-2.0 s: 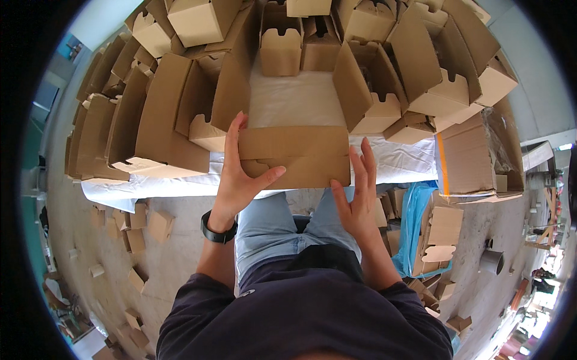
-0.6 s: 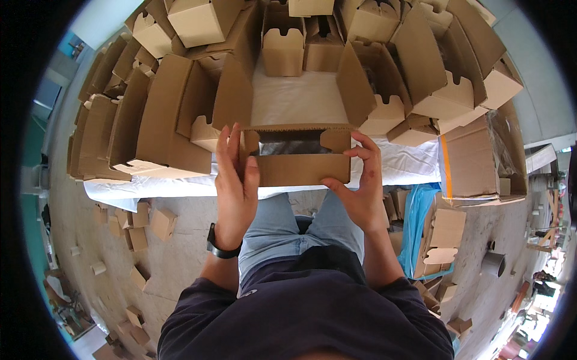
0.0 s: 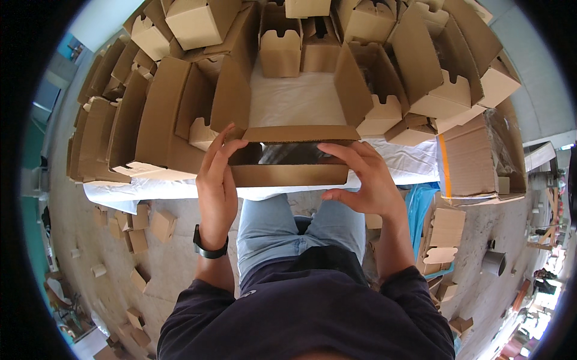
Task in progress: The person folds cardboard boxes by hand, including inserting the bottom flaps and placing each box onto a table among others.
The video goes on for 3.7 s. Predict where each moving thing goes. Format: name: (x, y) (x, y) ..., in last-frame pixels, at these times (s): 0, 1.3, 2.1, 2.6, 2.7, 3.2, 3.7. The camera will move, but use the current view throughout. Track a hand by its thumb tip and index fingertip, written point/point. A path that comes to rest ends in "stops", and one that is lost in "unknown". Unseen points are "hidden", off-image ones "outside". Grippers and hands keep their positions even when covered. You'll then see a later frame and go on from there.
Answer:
small brown cardboard box: (292, 157) (303, 156) (302, 149) (310, 163) (305, 167) (318, 189) (311, 174)
left hand: (220, 161)/(239, 139) (222, 152)/(221, 126) (252, 180)/(248, 153) (267, 185)/(262, 168) (254, 179)/(251, 164) (263, 196)/(268, 188) (267, 185)/(276, 175)
right hand: (324, 194)/(325, 145) (330, 181)/(356, 162) (338, 179)/(369, 117) (344, 167)/(397, 127) (357, 174)/(379, 134) (369, 179)/(375, 174) (379, 174)/(375, 166)

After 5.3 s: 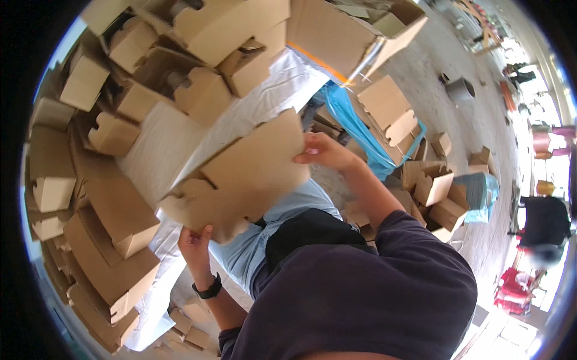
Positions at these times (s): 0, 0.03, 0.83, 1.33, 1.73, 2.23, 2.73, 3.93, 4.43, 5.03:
small brown cardboard box: (239, 175) (253, 174) (392, 120) (391, 113) stops
small brown cardboard box: (433, 184) (433, 184) (433, 184) (433, 184) (435, 185) (393, 153) (182, 208) (156, 206) (156, 207) (153, 210)
left hand: (207, 226)/(197, 214) (212, 223)/(203, 209) (248, 197)/(246, 183) (236, 193)/(242, 175) (244, 192)/(240, 169) (238, 201)/(237, 186) (176, 259)/(139, 230) (171, 212)/(140, 206) (172, 214)/(141, 207) (173, 220)/(138, 208)
right hand: (292, 164)/(279, 145) (310, 163)/(299, 145) (400, 134)/(412, 128) (416, 178)/(428, 171) (427, 189)/(428, 188) (424, 150)/(425, 153) (235, 145)/(228, 140) (180, 184)/(157, 166) (180, 194)/(180, 170) (177, 174)/(182, 158)

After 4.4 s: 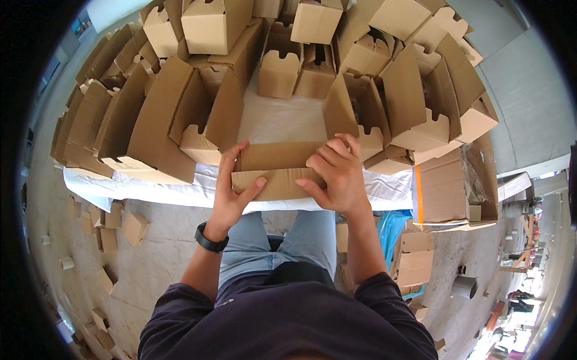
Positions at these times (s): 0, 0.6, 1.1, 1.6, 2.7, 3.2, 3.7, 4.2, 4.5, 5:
small brown cardboard box: (285, 170) (288, 172) (291, 172) (286, 173) (294, 174) (297, 174) (294, 169) (295, 164) (296, 171) (297, 171)
left hand: (263, 180)/(246, 145) (263, 185)/(246, 143) (265, 185)/(248, 143) (267, 187)/(246, 143) (241, 213)/(246, 144) (266, 176)/(269, 142) (268, 139)/(257, 135) (273, 133)/(265, 120) (281, 176)/(239, 112) (272, 174)/(242, 108)
right hand: (298, 181)/(317, 170) (327, 176)/(326, 167) (341, 173)/(355, 169) (306, 202)/(311, 172) (304, 200)/(310, 197) (304, 201)/(314, 198) (300, 202)/(311, 199) (303, 199)/(315, 197) stops

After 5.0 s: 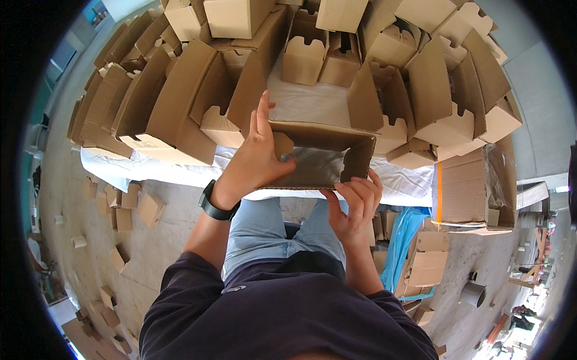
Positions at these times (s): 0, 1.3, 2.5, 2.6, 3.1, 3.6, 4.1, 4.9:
small brown cardboard box: (318, 157) (313, 157) (317, 168) (319, 170) (307, 172) (318, 184) (359, 202) (443, 271)
left hand: (292, 159)/(264, 91) (235, 145)/(241, 118) (278, 188)/(275, 172) (275, 185)/(273, 172) (267, 179)/(268, 167) (261, 190)/(261, 178) (283, 200)/(282, 185) (329, 224)/(334, 218)
right hand: (323, 189)/(336, 187) (324, 191)/(332, 180) (345, 182)/(375, 157) (350, 175)/(376, 162) (362, 179)/(363, 172) (364, 195)/(368, 185) (369, 233)/(370, 220) (411, 282)/(411, 285)

